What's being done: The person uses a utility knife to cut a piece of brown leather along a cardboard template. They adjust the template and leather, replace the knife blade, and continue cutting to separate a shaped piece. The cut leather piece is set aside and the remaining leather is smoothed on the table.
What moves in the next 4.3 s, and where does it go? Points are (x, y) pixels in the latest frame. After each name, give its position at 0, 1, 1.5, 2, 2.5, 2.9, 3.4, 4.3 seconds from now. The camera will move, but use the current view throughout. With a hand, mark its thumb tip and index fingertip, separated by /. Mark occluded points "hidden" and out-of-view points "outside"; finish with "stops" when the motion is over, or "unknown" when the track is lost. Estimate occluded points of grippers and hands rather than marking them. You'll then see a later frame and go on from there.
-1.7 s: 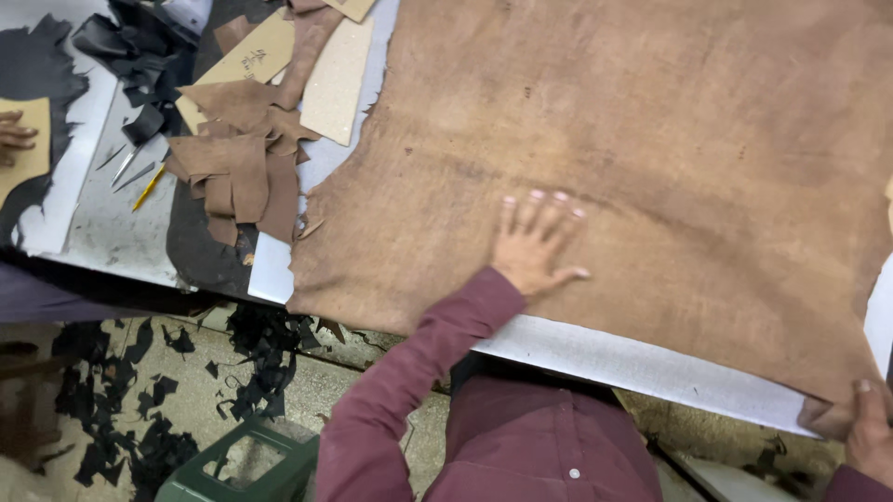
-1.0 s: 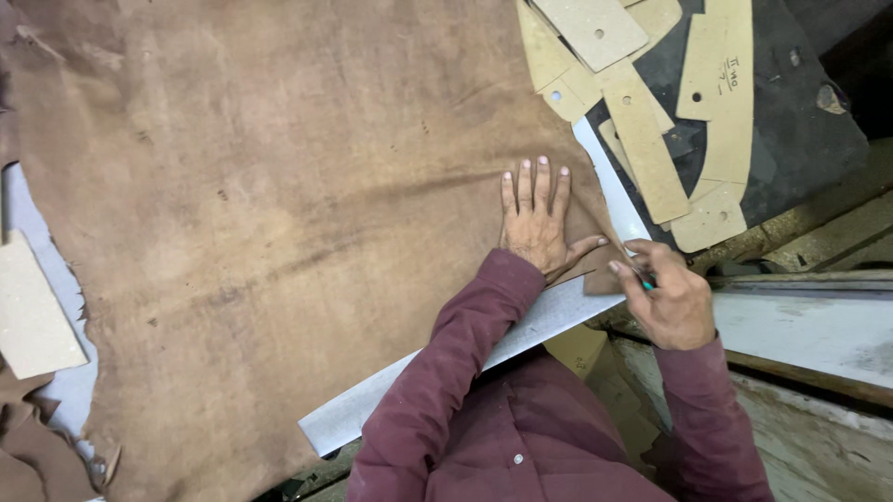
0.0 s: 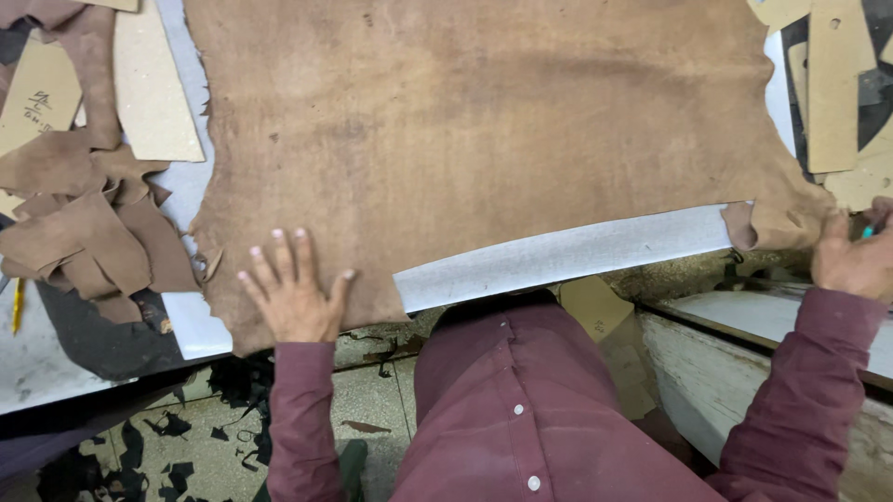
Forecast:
large brown leather hide: (481, 70) (480, 54) (426, 84) (430, 87) (470, 78) (465, 75) (419, 79) (457, 78)
teal utility knife: (866, 233) (803, 240) (772, 244) (764, 269) (786, 280) (765, 237) (668, 214) (746, 259)
left hand: (349, 271)/(293, 229) (212, 264)/(203, 272) (211, 299)/(170, 294) (498, 253)/(452, 189) (699, 317)/(708, 235) (593, 281)/(560, 219) (524, 211)/(492, 181) (556, 206)/(511, 148)
right hand: (822, 210)/(858, 195) (767, 187)/(785, 187) (761, 215)/(777, 217) (756, 247)/(776, 235) (765, 246)/(791, 229) (718, 215)/(730, 219) (644, 204)/(666, 185) (710, 245)/(706, 245)

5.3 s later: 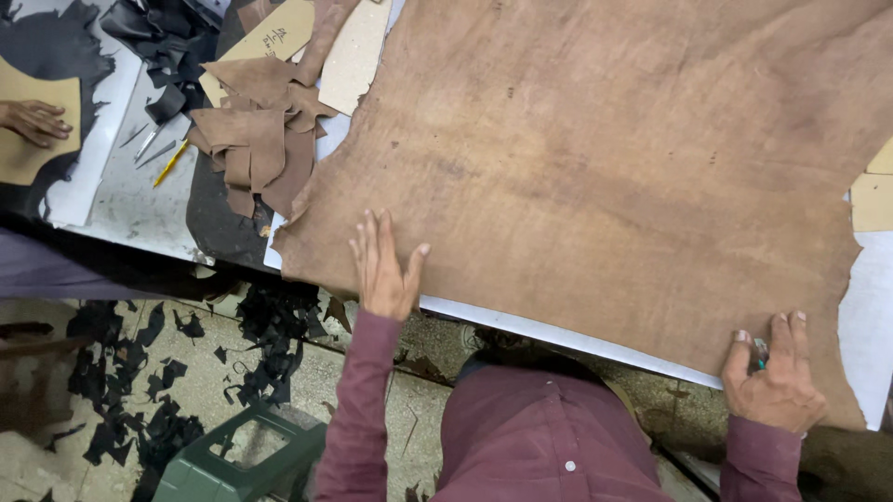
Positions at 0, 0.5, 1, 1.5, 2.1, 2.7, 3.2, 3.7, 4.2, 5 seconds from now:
teal utility knife: (762, 361) (757, 363) (757, 367) (750, 373) (737, 366) (726, 364) (748, 365) (752, 372) (736, 372) outside
left hand: (432, 242)/(386, 201) outside/(349, 453) unknown
right hand: (749, 338)/(777, 326) (757, 345)/(781, 331) (758, 351)/(778, 340) (750, 350)/(775, 338) (738, 346)/(767, 332) (725, 344)/(757, 327) (741, 340)/(768, 320) (753, 352)/(776, 334) (738, 349)/(771, 327) outside

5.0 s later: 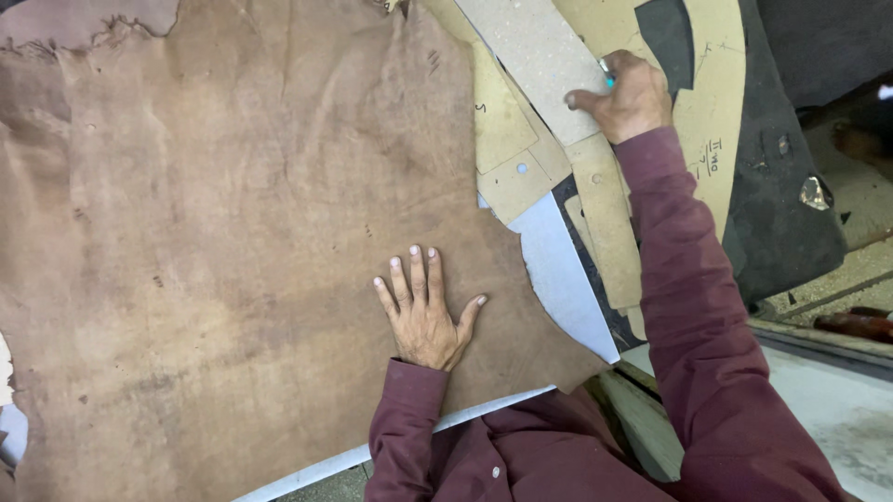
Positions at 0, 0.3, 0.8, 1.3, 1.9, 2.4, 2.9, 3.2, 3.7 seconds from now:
teal utility knife: (610, 81) (706, 31) (598, 83) (614, 113) (630, 144) hidden hidden hidden (493, 297)
long narrow cardboard strip template: hidden (549, 79) (550, 57) (570, 66) (590, 76) (543, 142) (507, 192) (458, 289) (368, 357)
wide pale cardboard template with hole: (527, 49) (653, 29) (652, 7) hidden hidden hidden hidden hidden hidden
left hand: (483, 298)/(432, 250) (486, 301)/(430, 250) (526, 339)/(474, 283) (494, 400)/(489, 380) (467, 443)/(456, 433) (382, 412)/(321, 384) (153, 479)/(102, 470) outside (137, 497)/(101, 488)
right hand: (564, 98)/(604, 60) (661, 26)/outside (554, 108)/(593, 75) unknown

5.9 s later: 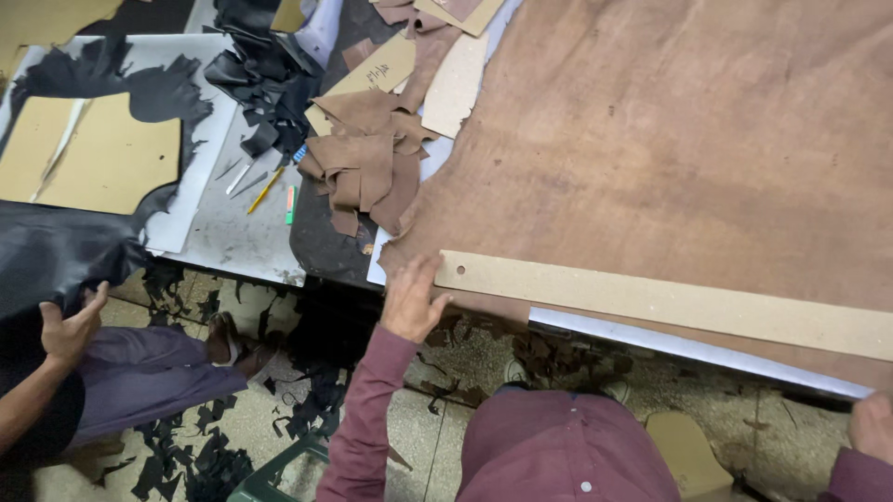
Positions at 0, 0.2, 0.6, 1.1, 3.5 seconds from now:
teal utility knife: hidden (868, 418) (680, 432) (696, 416) outside
left hand: (454, 294)/(435, 249) (393, 296)/(358, 213) (271, 211)/(354, 152) (303, 181)/(375, 125) (478, 175)/(461, 160)
right hand: (880, 370)/(872, 361) (854, 392)/(869, 365) (654, 411)/(644, 395) (669, 402)/(662, 390) outside

